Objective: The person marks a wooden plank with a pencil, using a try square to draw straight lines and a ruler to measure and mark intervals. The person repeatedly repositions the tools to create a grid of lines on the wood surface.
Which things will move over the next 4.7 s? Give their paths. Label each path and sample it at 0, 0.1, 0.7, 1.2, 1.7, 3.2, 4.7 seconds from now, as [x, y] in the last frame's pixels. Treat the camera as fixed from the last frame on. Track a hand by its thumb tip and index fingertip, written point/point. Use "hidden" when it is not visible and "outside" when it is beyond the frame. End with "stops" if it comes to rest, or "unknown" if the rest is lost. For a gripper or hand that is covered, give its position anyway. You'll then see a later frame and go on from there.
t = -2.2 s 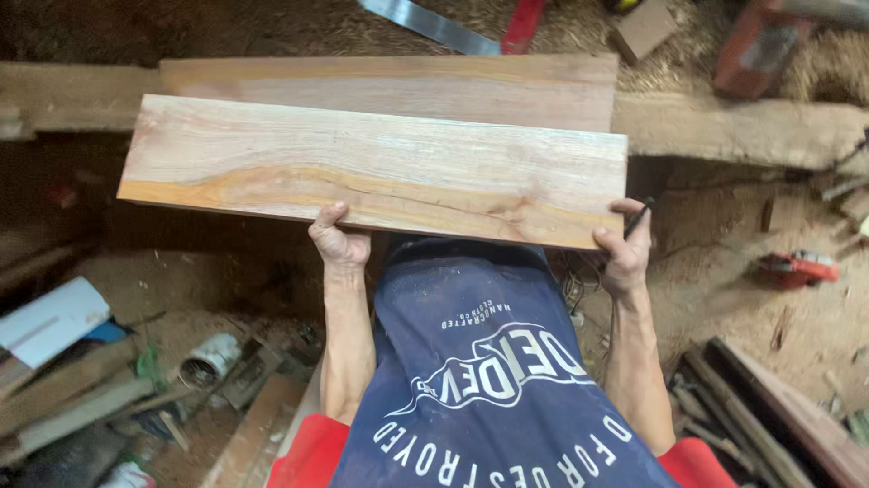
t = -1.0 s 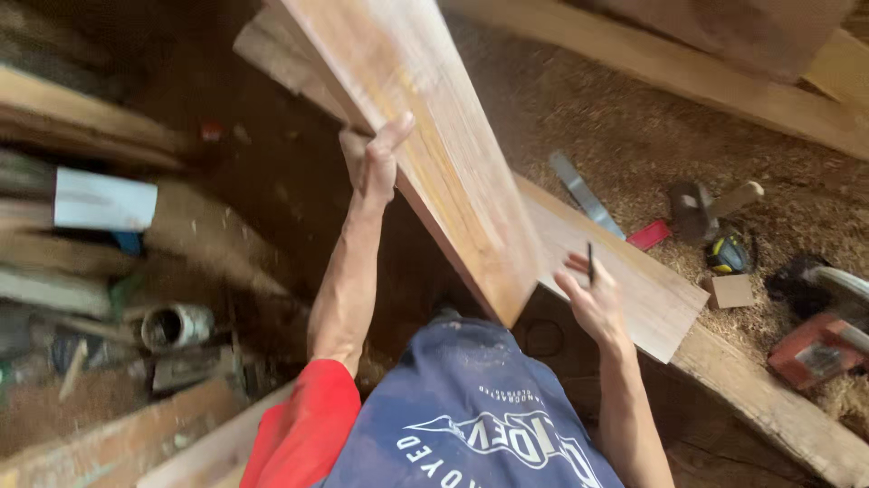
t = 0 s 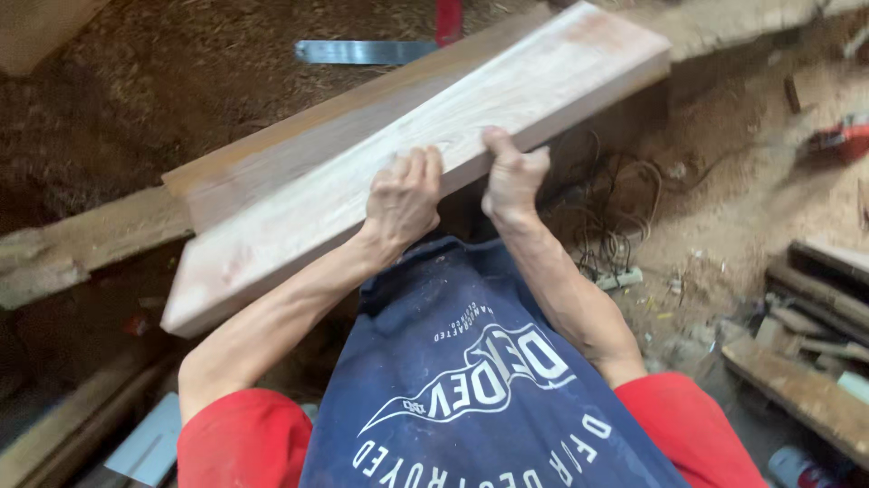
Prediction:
wooden plank with orange streak: [414, 163] [393, 149] [373, 165] [321, 230] [351, 265] [296, 222] [351, 198]
pale wooden plank with knot: [360, 119] [360, 119] [360, 119] [360, 119] [351, 150] [398, 132] [378, 121]
dark pencil: hidden hidden [497, 192] hidden hidden hidden [595, 104]
left hand: [417, 189]/[425, 151] [411, 182]/[424, 141] [360, 192]/[374, 184] [359, 255]/[360, 257] [354, 308]/[351, 294] [298, 226]/[278, 236] [211, 250]/[184, 224]
right hand: [489, 129]/[502, 118] [489, 132]/[502, 117] [482, 148]/[487, 143] [378, 108]/[394, 75] [353, 143]/[357, 120] [555, 115]/[572, 119] [584, 131]/[587, 114]

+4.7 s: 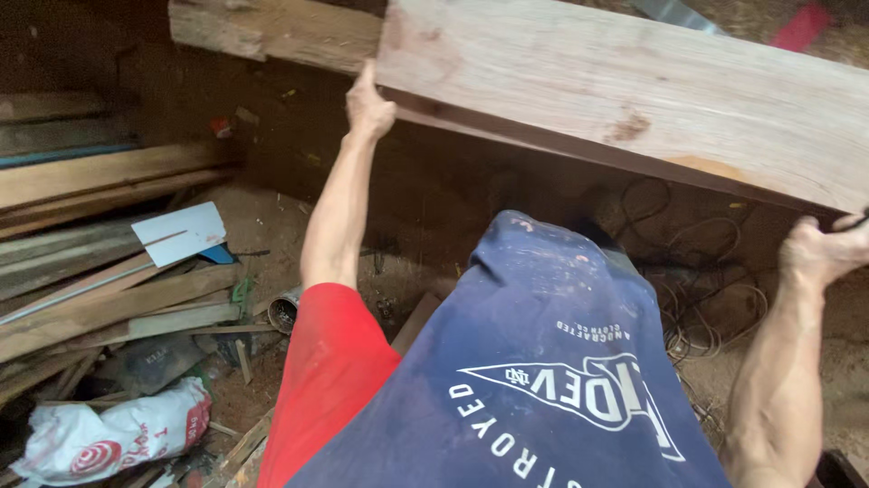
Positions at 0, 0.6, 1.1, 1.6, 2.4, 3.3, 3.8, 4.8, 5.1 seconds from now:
pale wooden plank with knot: [638, 88] [621, 107] [597, 103] [601, 99] [597, 98] [605, 97] [616, 89] stops
dark pencil: [855, 217] [867, 223] outside [864, 244] [847, 226] outside [819, 55] [853, 239] [862, 289]
try square with red handle: [713, 27] [713, 27] [713, 27] [713, 27] [713, 27] [713, 27] [713, 27] outside [833, 255]
left hand: [383, 100]/[378, 60] [386, 112]/[378, 88] [387, 112]/[379, 91] [484, 118]/[481, 125] [507, 120]/[499, 121] [676, 185]/[653, 154] [625, 125]/[582, 75] [660, 122]/[637, 82] [817, 273]/[856, 231]
right hand: [813, 233]/[838, 221] [826, 235]/[843, 226] [822, 233]/[844, 240] [834, 238]/[844, 246] [841, 231]/[855, 234] outside [805, 72]/[804, 68] outside outside

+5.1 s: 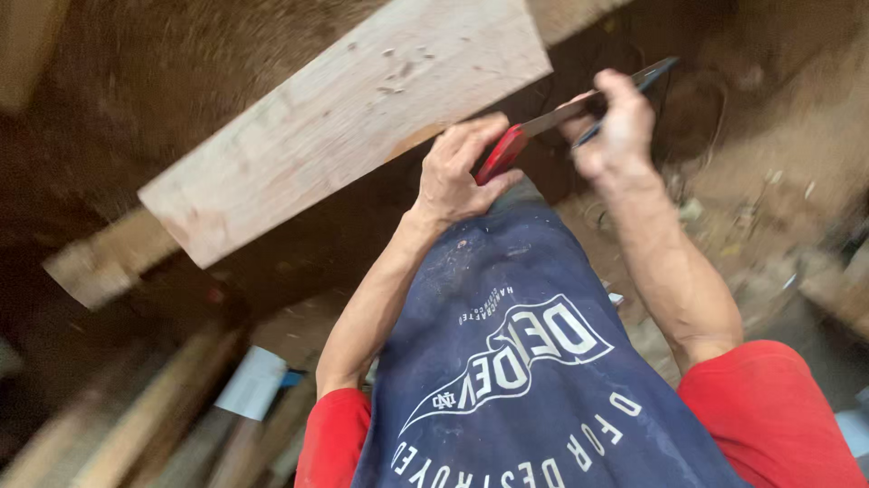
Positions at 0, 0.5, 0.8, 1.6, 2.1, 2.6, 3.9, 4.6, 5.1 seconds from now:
dark pencil: [604, 119] [586, 168] [561, 158] [544, 135] [540, 136] [533, 130] [578, 137] [552, 133] [538, 121]
try square with red handle: [536, 129] [486, 118] [498, 108] [493, 108] [491, 109] [490, 108] [500, 105] stops
left hand: [512, 172]/[497, 127] [462, 133]/[447, 127] [487, 120]/[476, 109] [474, 121]/[471, 108] [473, 120]/[468, 110] [474, 120]/[467, 109] [479, 120]/[476, 107] [483, 116]/[474, 106] [486, 116]/[476, 108]
right hand: [605, 73]/[601, 83] [593, 152]/[568, 162] [569, 151]/[561, 148] [563, 139]/[550, 134] [561, 140]/[548, 137] [556, 135]/[544, 135] [599, 143]/[585, 138] [573, 138]/[557, 134] [561, 130]/[546, 128]

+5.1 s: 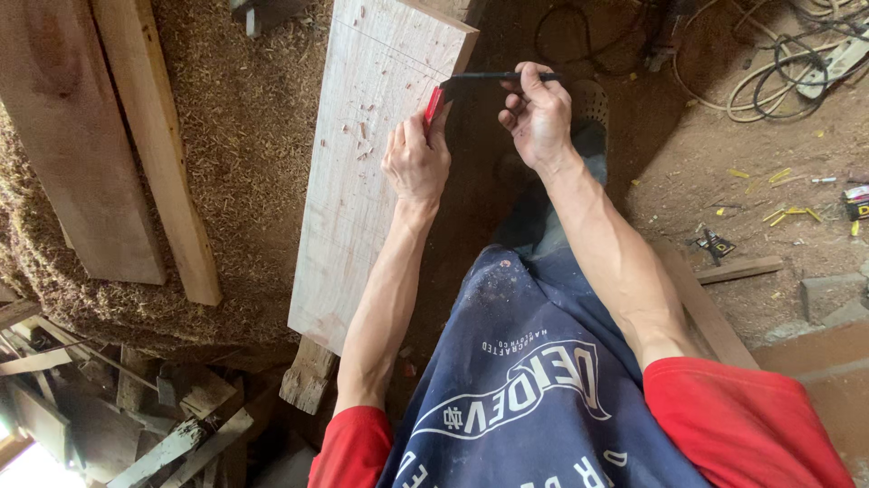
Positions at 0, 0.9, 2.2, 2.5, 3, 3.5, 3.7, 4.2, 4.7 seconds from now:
dark pencil: [505, 76] [534, 64] [467, 243] [450, 252] [442, 252] [440, 253] [434, 250] [421, 247] [432, 262]
try square with red handle: [440, 95] [422, 154] [370, 273] stops
left hand: [441, 112]/[426, 113] [427, 168]/[415, 168] [370, 283]/[360, 282] stops
right hand: [535, 67]/[521, 75] [552, 40]/[548, 52] [474, 235]/[475, 233] [456, 245]/[457, 243] [449, 245]/[448, 243] [446, 245]/[445, 247] [443, 243]/[443, 245] [438, 241]/[435, 241] [421, 263]/[423, 257]

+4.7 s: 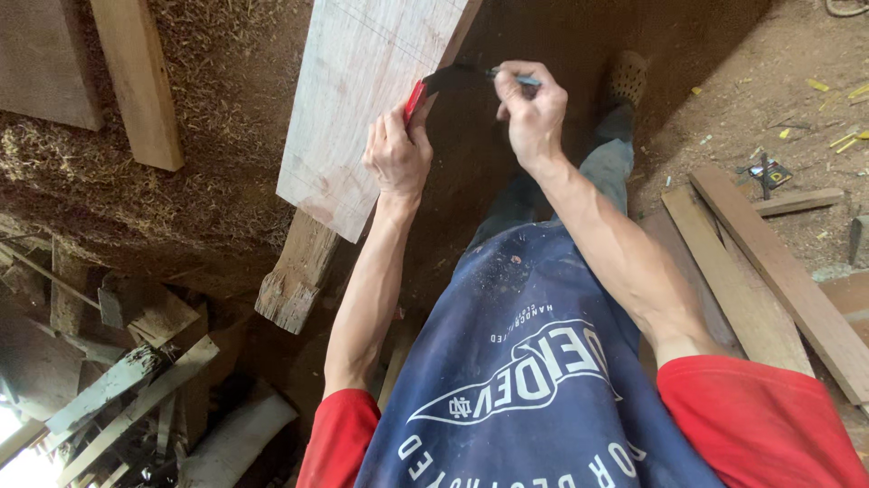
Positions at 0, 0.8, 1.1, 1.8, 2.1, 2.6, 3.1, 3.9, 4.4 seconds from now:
dark pencil: [516, 77] [528, 72] [525, 76] [509, 65] [511, 71] [522, 67] [556, 37] [561, 37] [542, 25]
try square with red handle: [426, 85] [426, 79] [427, 79] [429, 76] [428, 78] [429, 77] [443, 45] [449, 29] [449, 30]
left hand: [418, 110]/[406, 104] [420, 102]/[408, 92] [420, 103]/[409, 92] [418, 103]/[408, 92] [421, 102]/[408, 91] [419, 104]/[407, 92] [432, 73]/[420, 62] [437, 61]/[427, 45] [439, 59]/[427, 43]
right hand: [501, 74]/[501, 73] [550, 59]/[543, 66] [546, 62]/[540, 68] [522, 54]/[514, 60] [534, 60]/[525, 62] [508, 61]/[508, 66] [580, 26]/[572, 33] [585, 25]/[577, 31] [568, 11]/[558, 20]

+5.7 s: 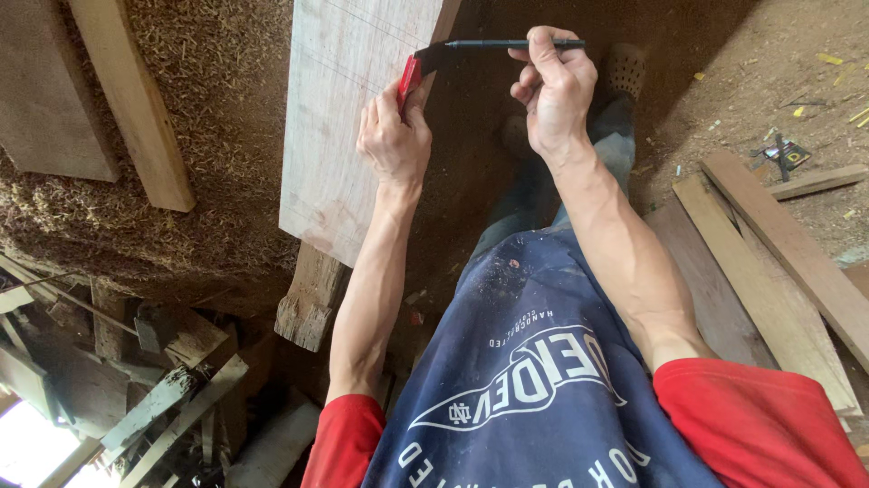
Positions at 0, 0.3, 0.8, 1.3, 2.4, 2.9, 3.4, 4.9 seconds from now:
dark pencil: [516, 45] [511, 45] [502, 47] [495, 46] [467, 143] [395, 193] [352, 227] [352, 211]
try square with red handle: [418, 64] [421, 62] [419, 62] [418, 62] [435, 153] [399, 199] [365, 236] [371, 217]
left hand: [414, 91]/[398, 83] [411, 95]/[399, 84] [413, 92]/[399, 83] [415, 89]/[400, 82] [449, 168]/[432, 169] [433, 212]/[424, 198] [352, 187]/[371, 232] [353, 171]/[379, 216]
right hand: [544, 33]/[535, 37] [538, 34]/[532, 40] [531, 35]/[523, 42] [524, 35]/[516, 40] [441, 164]/[472, 163] [408, 201]/[403, 190] [355, 226]/[352, 223] [362, 209]/[359, 207]

